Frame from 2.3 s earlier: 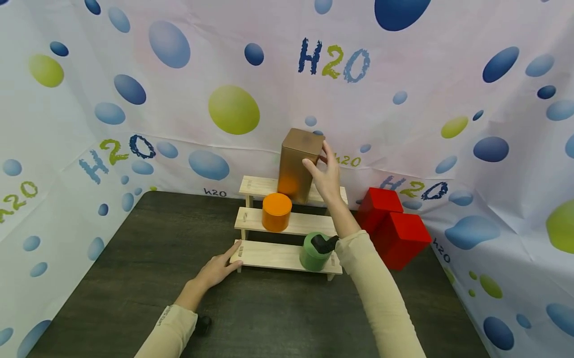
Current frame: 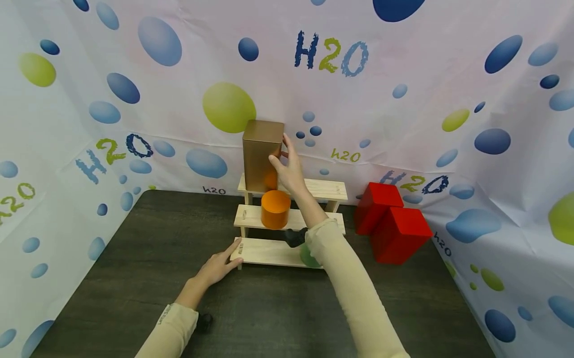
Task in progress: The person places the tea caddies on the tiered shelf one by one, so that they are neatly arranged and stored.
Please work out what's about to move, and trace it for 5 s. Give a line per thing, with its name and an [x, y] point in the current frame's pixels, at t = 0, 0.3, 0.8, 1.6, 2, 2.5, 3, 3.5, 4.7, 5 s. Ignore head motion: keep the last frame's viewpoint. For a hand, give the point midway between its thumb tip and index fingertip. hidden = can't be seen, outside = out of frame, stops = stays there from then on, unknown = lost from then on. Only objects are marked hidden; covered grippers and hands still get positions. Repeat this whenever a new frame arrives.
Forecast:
right hand: [276, 144] [273, 144] [272, 146] [301, 151] [323, 162] [335, 175] [341, 189] [348, 205] [405, 228] [413, 229]

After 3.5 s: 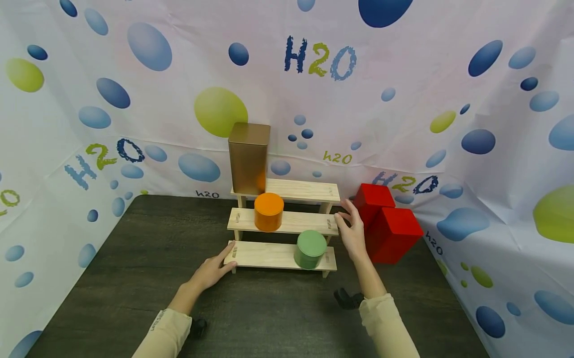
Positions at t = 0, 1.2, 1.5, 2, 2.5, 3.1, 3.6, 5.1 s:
red rectangular tea caddy: [394, 236] [394, 236] [394, 236] [394, 236] [394, 235] [395, 235] [396, 235] [391, 211]
right hand: [340, 207] [397, 228] [404, 229] [410, 230] [408, 230] [409, 230] [411, 229] [412, 198]

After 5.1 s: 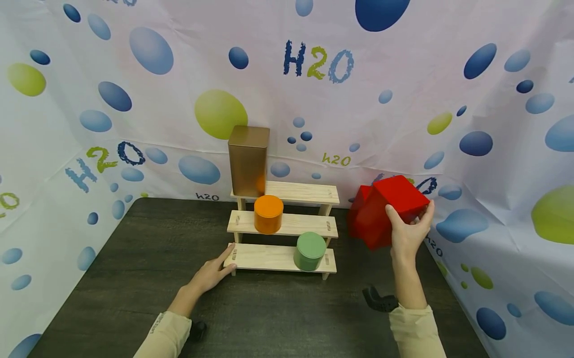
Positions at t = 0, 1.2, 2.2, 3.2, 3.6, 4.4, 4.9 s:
red rectangular tea caddy: [389, 211] [348, 183] [321, 183] [315, 173] [315, 172] [304, 166] [297, 165]
right hand: [411, 199] [371, 170] [343, 168] [333, 156] [330, 159] [319, 153] [311, 151]

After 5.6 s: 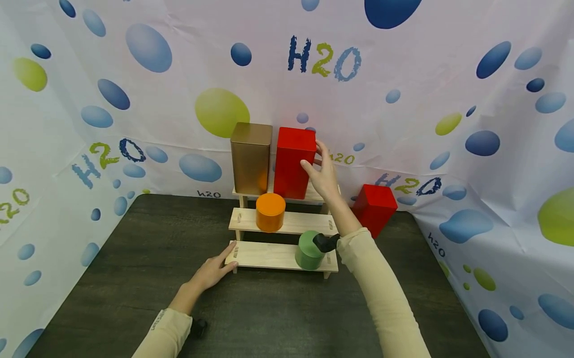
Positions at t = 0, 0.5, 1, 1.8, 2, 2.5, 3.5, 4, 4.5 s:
right hand: [307, 149] [305, 148] [305, 148] [309, 152] [313, 154] [327, 165] [353, 188] [365, 195] [374, 201]

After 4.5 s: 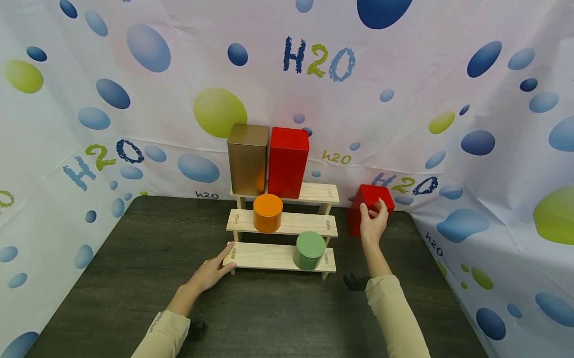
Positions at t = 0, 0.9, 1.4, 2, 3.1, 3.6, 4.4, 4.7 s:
right hand: [371, 201] [381, 208] [382, 206] [381, 204] [381, 207] [379, 209] [385, 199] unknown

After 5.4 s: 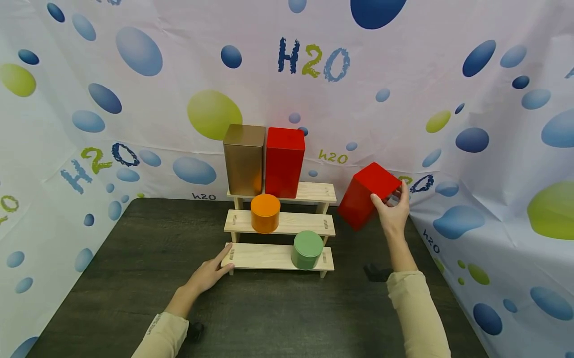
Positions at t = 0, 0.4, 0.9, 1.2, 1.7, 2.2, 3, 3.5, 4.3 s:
red rectangular tea caddy: [369, 195] [374, 187] [371, 179] [363, 176] [343, 175] [330, 178] [327, 174] [325, 172] [324, 171]
right hand: [389, 187] [397, 179] [397, 170] [390, 167] [367, 165] [353, 164] [348, 156] [346, 153] [343, 156]

